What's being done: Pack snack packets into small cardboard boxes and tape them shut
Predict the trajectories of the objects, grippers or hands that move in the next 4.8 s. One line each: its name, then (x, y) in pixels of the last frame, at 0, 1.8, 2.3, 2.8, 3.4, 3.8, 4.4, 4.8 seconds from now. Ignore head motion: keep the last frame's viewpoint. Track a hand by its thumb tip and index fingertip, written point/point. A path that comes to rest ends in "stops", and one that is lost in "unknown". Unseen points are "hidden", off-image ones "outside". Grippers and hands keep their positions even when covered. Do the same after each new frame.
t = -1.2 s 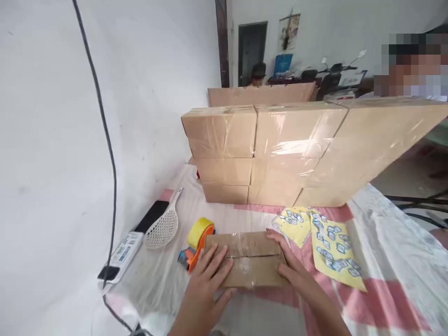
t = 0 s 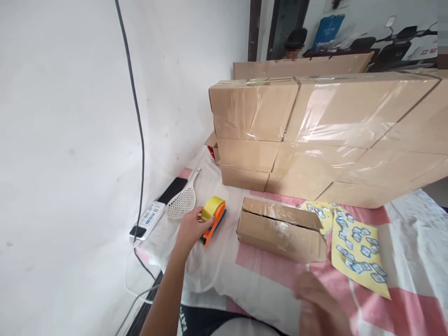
orange tape dispenser with yellow roll: (213, 218) (216, 219) (213, 229) (210, 238) (206, 244) (207, 234) stops
strip of clear tape: hidden hidden hidden (210, 278) (209, 301) (215, 297) (210, 299) (209, 293)
left hand: (214, 217)/(210, 217) (217, 237)/(217, 240) (218, 250)/(210, 244) (216, 288)/(212, 293) (216, 325)/(211, 328) (223, 332)/(217, 335) outside (210, 325)/(209, 319)
right hand: (302, 296)/(300, 292) (217, 200)/(214, 211) unknown

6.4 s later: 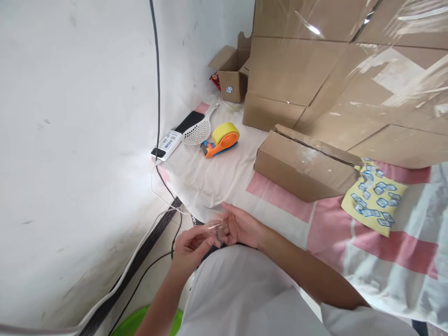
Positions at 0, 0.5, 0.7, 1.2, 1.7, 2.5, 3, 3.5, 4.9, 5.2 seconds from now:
strip of clear tape: (218, 227) (250, 209) (274, 195) (324, 173) outside (336, 157) (310, 154) (306, 155) (303, 159) (303, 159)
left hand: (212, 237)/(214, 231) (240, 228)/(241, 225) (253, 219)/(254, 224) (288, 190)/(287, 200) (212, 179)/(209, 188) (303, 177)/(289, 174) (294, 168)/(279, 163) (291, 168)/(278, 170) (293, 198)/(292, 177) (284, 203)/(293, 183)
right hand: (219, 205)/(214, 231) (260, 185)/(259, 194) (297, 172)/(297, 183) (371, 141)/(366, 155) outside (377, 100)/(380, 121) (325, 129)/(328, 133) (316, 142)/(319, 146) (342, 148)/(317, 161) (387, 170)/(375, 180)

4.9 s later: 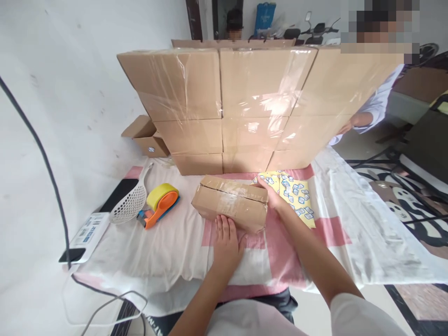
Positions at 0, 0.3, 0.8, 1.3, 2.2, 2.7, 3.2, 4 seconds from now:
small blue and white label sticker: hidden hidden hidden hidden (304, 195) (304, 194) (310, 192) (269, 210)
left hand: (243, 232)/(230, 218) (238, 239)/(234, 222) (235, 249)/(235, 229) (233, 249)/(231, 231) (232, 249)/(232, 231) (233, 249)/(234, 233) stops
right hand: (254, 177)/(246, 191) (285, 183)/(284, 191) (310, 189)/(305, 188) (307, 201)/(303, 201) (308, 197)/(306, 194) (303, 195)/(303, 194) (316, 189)/(311, 189) (272, 212)/(270, 210)

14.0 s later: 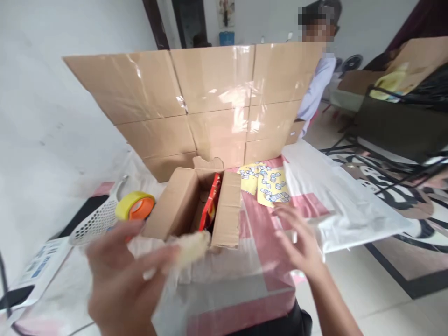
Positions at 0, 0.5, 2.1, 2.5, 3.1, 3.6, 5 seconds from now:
small cardboard box with torn end flap: (198, 207) (198, 207) (198, 207) (198, 207) (191, 206) (200, 208) (182, 203)
crumpled wad of used tape: hidden (247, 268) (295, 181) (293, 171) stops
right hand: (280, 232)/(275, 215) (267, 255)/(262, 263) (293, 169)/(291, 174) (259, 181)/(257, 185) (218, 192)/(213, 190) (208, 185)/(200, 175) (224, 169)/(204, 180)

